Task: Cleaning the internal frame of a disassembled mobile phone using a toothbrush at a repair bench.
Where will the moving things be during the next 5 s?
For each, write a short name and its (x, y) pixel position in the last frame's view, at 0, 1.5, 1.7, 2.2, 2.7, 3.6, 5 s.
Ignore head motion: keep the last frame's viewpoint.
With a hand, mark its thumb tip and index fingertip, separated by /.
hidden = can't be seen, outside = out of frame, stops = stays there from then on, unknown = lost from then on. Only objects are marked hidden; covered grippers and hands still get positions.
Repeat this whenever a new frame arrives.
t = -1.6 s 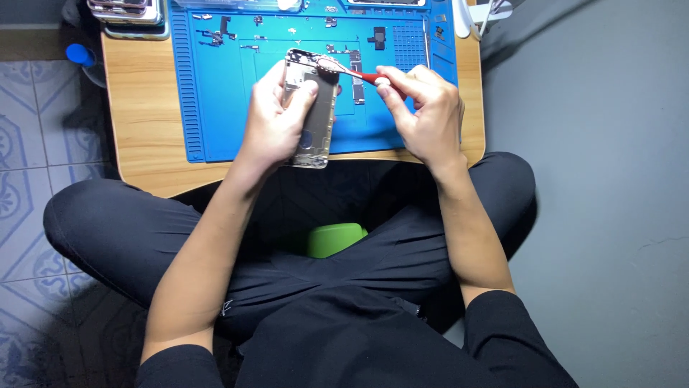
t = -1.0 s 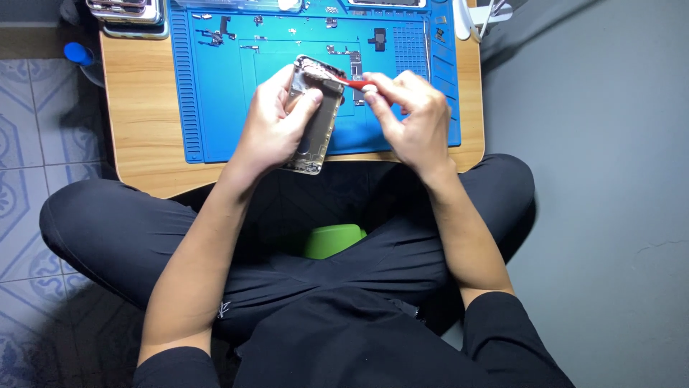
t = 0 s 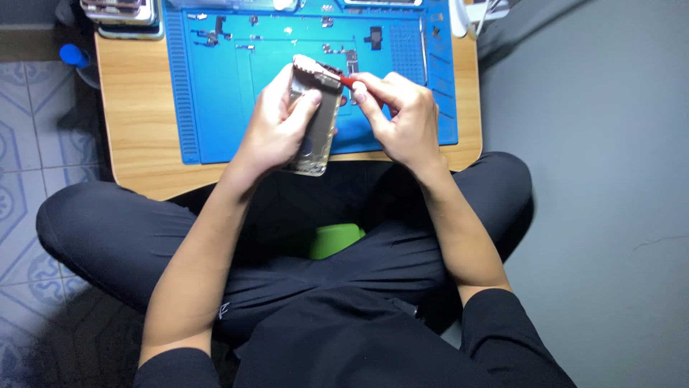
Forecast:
gold metal phone housing: (315, 116) (281, 98) (279, 95) (309, 115) (337, 89) (300, 64) (313, 68)
red and white toothbrush: (350, 82) (351, 103) (350, 101) (392, 72) (419, 48) (374, 82) (370, 88)
left hand: (320, 91)/(326, 80) (280, 73)/(277, 91) (275, 69)/(266, 90) (312, 96)/(293, 115) (315, 85)/(321, 70) (274, 52)/(283, 48) (283, 59)/(294, 57)
right hand: (357, 89)/(349, 76) (357, 104)/(349, 98) (358, 101)/(348, 93) (386, 86)/(383, 69) (383, 72)/(385, 92) (379, 82)/(388, 82) (373, 86)/(395, 91)

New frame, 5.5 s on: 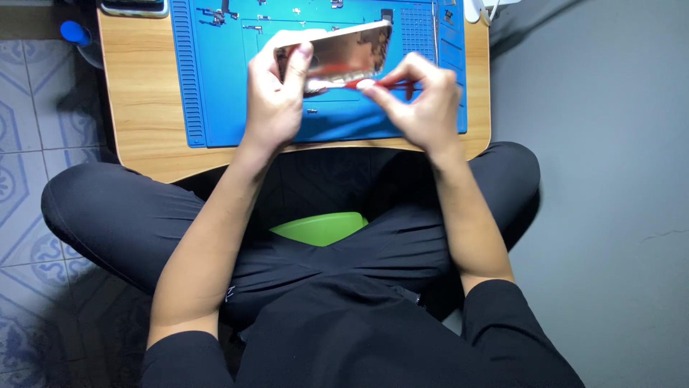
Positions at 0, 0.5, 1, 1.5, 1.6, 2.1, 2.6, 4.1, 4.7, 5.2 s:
gold metal phone housing: (334, 57) (325, 49) (319, 52) (329, 58) (329, 58) (333, 65) (318, 57) (307, 55) stops
red and white toothbrush: (362, 84) (367, 76) (379, 74) (354, 93) (361, 89) (355, 97) (369, 84) (377, 83) stops
left hand: (306, 42)/(317, 47) (295, 39)/(304, 39) (292, 37)/(303, 37) (297, 41)/(307, 55) (297, 41)/(308, 56) (304, 47)/(311, 62) (289, 41)/(297, 43) (272, 30)/(284, 38) (273, 31)/(285, 46) (270, 31)/(283, 39)
right hand: (361, 83)/(381, 86) (371, 75)/(397, 84) (384, 71)/(407, 82) (357, 91)/(378, 98) (365, 86)/(388, 95) (359, 95)/(385, 102) (375, 83)/(398, 93) (382, 83)/(402, 91) (386, 85)/(407, 93) (386, 81)/(409, 91)

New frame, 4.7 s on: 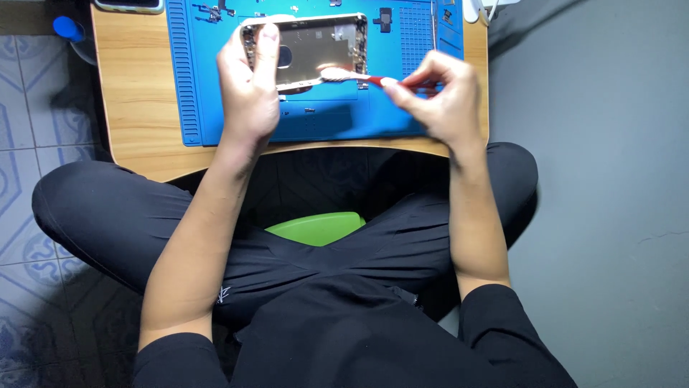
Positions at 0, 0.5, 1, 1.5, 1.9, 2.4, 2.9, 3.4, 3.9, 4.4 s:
red and white toothbrush: (380, 81) (379, 79) (404, 71) (387, 82) (373, 86) (368, 87) (381, 79) (396, 74) (371, 85) (367, 87)
left hand: (269, 27)/(281, 41) (266, 26)/(279, 35) (259, 21)/(269, 44) (263, 25)/(275, 40) (278, 33)/(286, 46) (278, 31)/(287, 50) (264, 23)/(273, 42) (255, 17)/(262, 45) (273, 30)/(282, 47) (262, 25)/(269, 48)
right hand: (384, 81)/(405, 90) (384, 78)/(407, 88) (408, 70)/(430, 79) (391, 82)/(411, 89) (377, 87)/(398, 93) (372, 87)/(394, 96) (387, 79)/(409, 89) (401, 74)/(421, 83) (376, 86)/(399, 94) (372, 87)/(398, 97)

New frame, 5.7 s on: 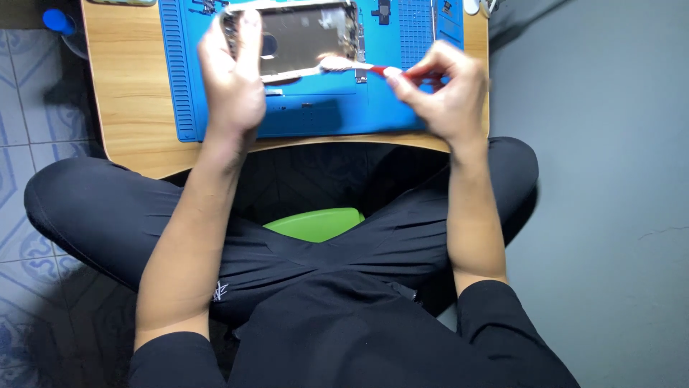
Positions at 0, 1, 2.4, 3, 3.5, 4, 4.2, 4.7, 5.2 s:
gold metal phone housing: (291, 42) (293, 44) (305, 46) (281, 38) (283, 42) (297, 55) (304, 58) (341, 57) (317, 49)
red and white toothbrush: (381, 71) (386, 72) (372, 75) (402, 66) (403, 67) (411, 49) (410, 54) (415, 40) (377, 65)
left hand: (249, 14)/(260, 28) (250, 14)/(261, 38) (266, 24)/(279, 34) (233, 11)/(242, 35) (240, 10)/(250, 31) (261, 20)/(277, 33) (269, 23)/(280, 16) (336, 69)/(329, 62) (300, 38)/(313, 29)
right hand: (388, 70)/(407, 80) (393, 72)/(413, 80) (380, 74)/(402, 85) (408, 67)/(430, 77) (410, 66)/(431, 73) (419, 52)/(442, 67) (415, 59)/(425, 56) (381, 66)/(371, 76) (393, 78)/(378, 80)

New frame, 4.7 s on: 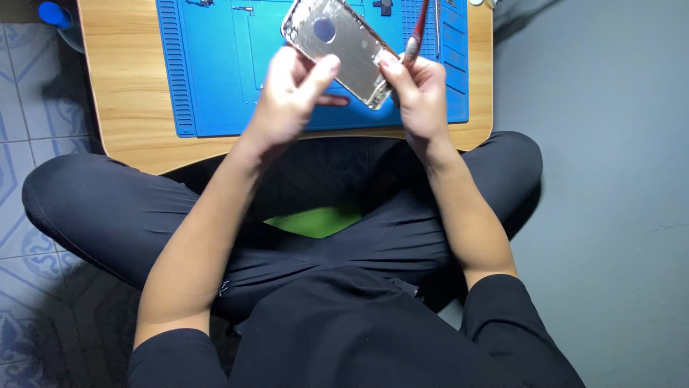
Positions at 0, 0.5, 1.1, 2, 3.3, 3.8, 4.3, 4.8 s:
gold metal phone housing: (341, 48) (317, 40) (304, 34) (304, 45) (322, 39) (336, 51) (323, 39) (322, 42)
red and white toothbrush: (418, 30) (379, 56) (379, 49) (399, 50) (386, 65) (354, 84) (365, 70) (363, 71)
left hand: (336, 61)/(329, 54) (299, 29)/(313, 19) (290, 37)/outside (281, 47)/(287, 26) (286, 16)/(298, 36) (305, 29)/(325, 23) (296, 24)/(304, 11) (296, 28)/(306, 21)
right hand: (383, 58)/(373, 69) (395, 70)/(380, 72) (387, 56)/(396, 58) (406, 52)/(428, 52) (392, 68)/(410, 73) (361, 84)/(381, 88) (372, 72)/(397, 79) (370, 75)/(394, 77)

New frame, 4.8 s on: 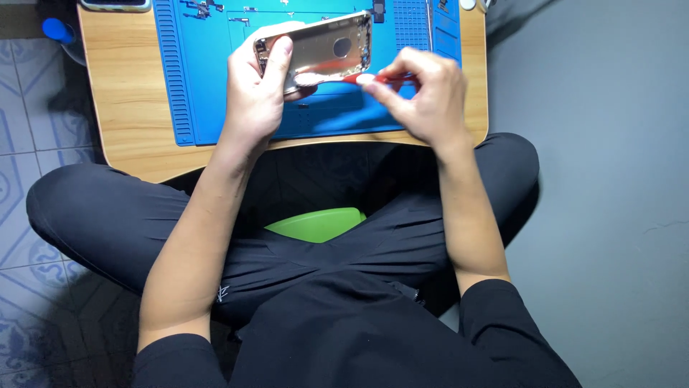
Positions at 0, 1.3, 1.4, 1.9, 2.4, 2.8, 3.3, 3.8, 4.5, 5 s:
gold metal phone housing: (314, 52) (301, 44) (306, 48) (306, 49) (289, 42) (292, 50) (295, 55) (286, 44) (287, 46) (285, 31)
red and white toothbrush: (355, 79) (368, 68) (358, 74) (356, 75) (384, 62) (386, 67) (365, 78) (389, 64) (377, 69) (382, 53)
left hand: (288, 40)/(298, 32) (270, 29)/(284, 19) (278, 31)/(290, 26) (277, 32)/(285, 31) (256, 23)/(272, 18) (257, 20)/(278, 33) (263, 26)/(276, 44) (250, 16)/(275, 15) (253, 18)/(269, 28) (246, 19)/(261, 11)
right hand: (362, 82)/(387, 84) (375, 70)/(398, 75) (367, 77)/(388, 81) (364, 76)/(386, 84) (390, 63)/(410, 70) (392, 68)/(410, 71) (372, 81)/(391, 86) (394, 66)/(413, 71) (383, 73)/(402, 79) (387, 60)/(402, 66)

